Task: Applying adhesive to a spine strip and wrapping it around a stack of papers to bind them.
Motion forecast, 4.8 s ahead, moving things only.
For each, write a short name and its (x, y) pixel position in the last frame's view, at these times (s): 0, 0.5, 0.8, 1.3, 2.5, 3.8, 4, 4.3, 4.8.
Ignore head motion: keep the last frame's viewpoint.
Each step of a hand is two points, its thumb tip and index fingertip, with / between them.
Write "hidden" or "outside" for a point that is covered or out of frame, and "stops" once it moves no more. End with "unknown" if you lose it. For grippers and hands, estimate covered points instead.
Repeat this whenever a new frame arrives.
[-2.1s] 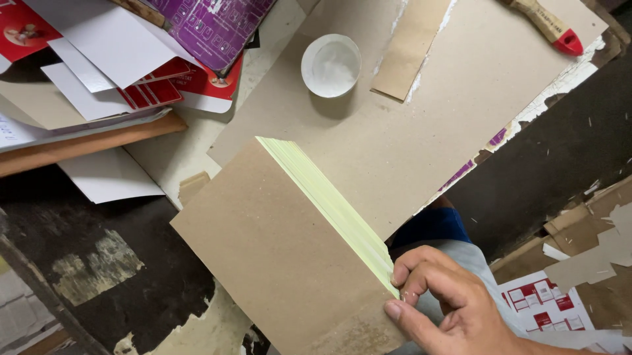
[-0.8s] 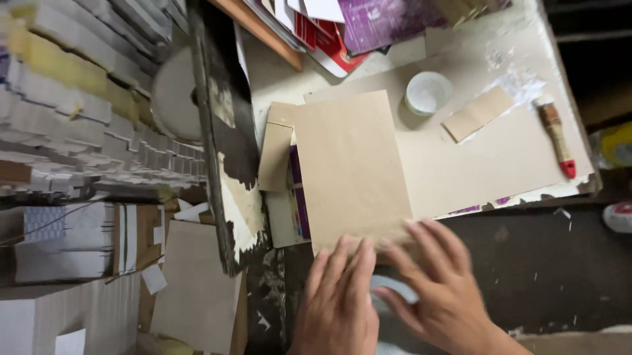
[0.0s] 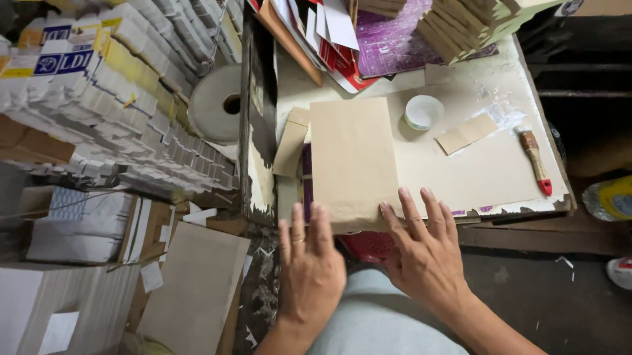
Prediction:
left hand: (330, 248)/(315, 207) (337, 241)/(316, 207) (350, 242)/(345, 203) (312, 251)/(292, 217) (356, 227)/(350, 190) (334, 243)/(346, 200) (325, 247)/(350, 204) (365, 242)/(360, 191) (361, 252)/(358, 200)
right hand: (393, 253)/(385, 206) (378, 258)/(373, 207) (381, 251)/(386, 202) (418, 246)/(422, 197) (379, 227)/(371, 181) (398, 236)/(373, 190) (402, 244)/(377, 194) (393, 240)/(375, 190) (373, 243)/(375, 189)

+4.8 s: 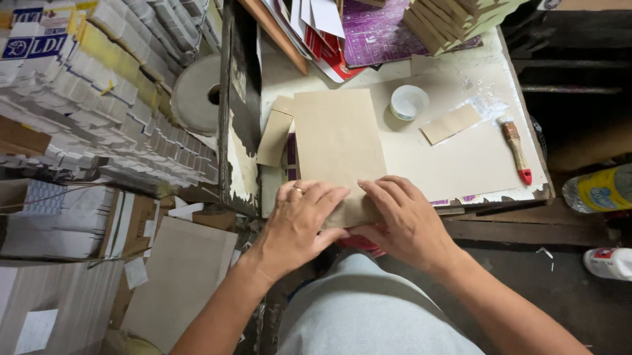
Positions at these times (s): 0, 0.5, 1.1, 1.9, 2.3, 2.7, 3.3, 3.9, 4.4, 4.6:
brown-covered paper pad: (339, 153) (338, 149) (340, 146) (340, 151) (361, 156) (376, 158) (363, 153) (499, 234) (561, 235) (575, 255)
left hand: (347, 242)/(343, 189) (352, 228)/(357, 188) (351, 206)/(359, 173) (333, 169)/(332, 129) (322, 196)/(324, 127) (331, 186)/(326, 124) (347, 162)/(321, 127) outside/(605, 143) outside/(622, 224) outside/(621, 301)
right hand: (359, 233)/(361, 178) (380, 227)/(364, 177) (392, 195)/(393, 139) (380, 138)/(398, 71) (406, 135)/(432, 63) (420, 138)/(461, 64) (416, 146)/(476, 48) (606, 226)/(600, 109) outside outside

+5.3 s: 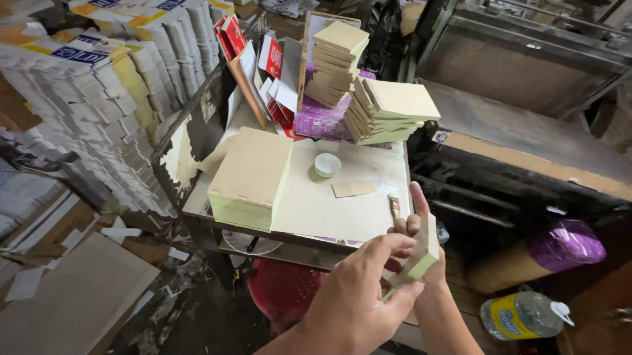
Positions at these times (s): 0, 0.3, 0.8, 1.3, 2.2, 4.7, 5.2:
brown-covered paper pad: (417, 258) (420, 251) (471, 104) (399, 97) (396, 84) stops
red-tipped glue brush: (395, 208) (395, 208) (395, 208) (395, 208) (407, 196) (390, 206) (396, 210)
left hand: (420, 288)/(410, 244) (413, 282)/(399, 235) (288, 287)/(284, 279) (289, 279)/(284, 270) (339, 188)/(337, 182) unknown
right hand: (421, 213)/(416, 190) (443, 232)/(438, 181) (475, 63)/(535, 11) (391, 104)/(404, 78) (408, 203)/(414, 200) (387, 217)/(391, 206) (398, 220)/(397, 210)

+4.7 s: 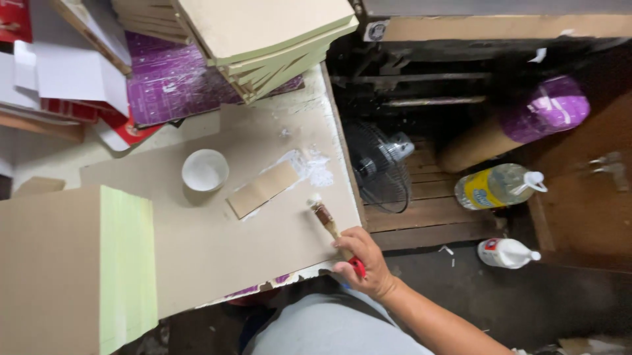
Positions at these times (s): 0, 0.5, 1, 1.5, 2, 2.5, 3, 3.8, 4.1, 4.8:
red-tipped glue brush: (337, 237) (348, 234) (350, 211) (353, 195) (248, 152) (218, 157) (232, 146) (265, 140) (306, 155) (318, 165)
right hand: (335, 269)/(337, 242) (352, 259)/(348, 240) (358, 239)/(354, 223) (355, 205)/(350, 195) (230, 162)/(234, 151) (194, 166)/(201, 155) (212, 153)/(217, 149) (268, 125)/(268, 140) (295, 148)/(293, 151) (302, 170)/(303, 163)

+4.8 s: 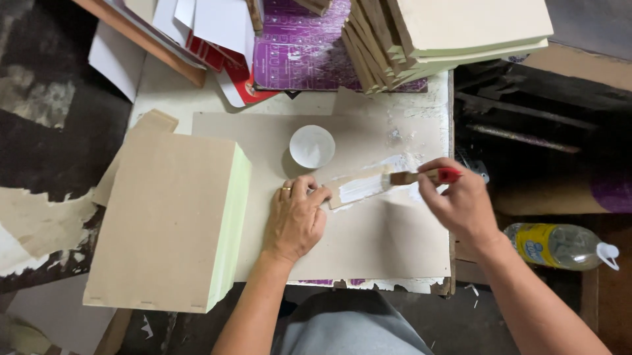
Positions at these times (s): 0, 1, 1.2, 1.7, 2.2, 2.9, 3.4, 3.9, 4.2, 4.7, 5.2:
red-tipped glue brush: (423, 177) (431, 171) (384, 199) (437, 183) (428, 164) (447, 172) (451, 179) (437, 167) (403, 181) (347, 193) (382, 173)
left hand: (319, 210)/(326, 197) (319, 208)/(328, 197) (319, 208)/(328, 196) (318, 206)/(328, 195) (318, 205)/(329, 194) (318, 207)/(328, 196) (318, 206)/(327, 196) (317, 206)/(326, 196) (315, 205)/(323, 200) (301, 197)/(300, 179) (300, 197)/(300, 177)
right hand: (419, 180)/(419, 173) (423, 177)/(421, 170) (395, 199)/(393, 190) (433, 188)/(432, 182) (433, 165)/(431, 160) (444, 174)/(443, 169) (440, 184)/(441, 179) (432, 170)/(434, 163) (402, 183)/(406, 175) (353, 193)/(355, 186) (376, 178)/(380, 173)

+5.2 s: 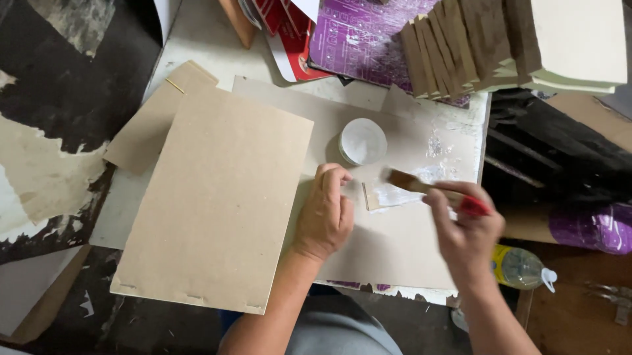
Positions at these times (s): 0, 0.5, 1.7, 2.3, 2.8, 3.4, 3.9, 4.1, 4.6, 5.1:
red-tipped glue brush: (434, 191) (430, 199) (429, 146) (405, 201) (407, 200) (393, 202) (425, 203) (405, 217) (404, 227) (441, 231)
right hand: (429, 195)/(432, 191) (428, 194)/(431, 189) (425, 146)/(422, 141) (406, 198)/(408, 194) (404, 195)/(406, 192) (402, 198)/(401, 197) (417, 202)/(415, 200) (406, 213)/(405, 212) (408, 226)/(408, 224) (437, 230)/(432, 231)

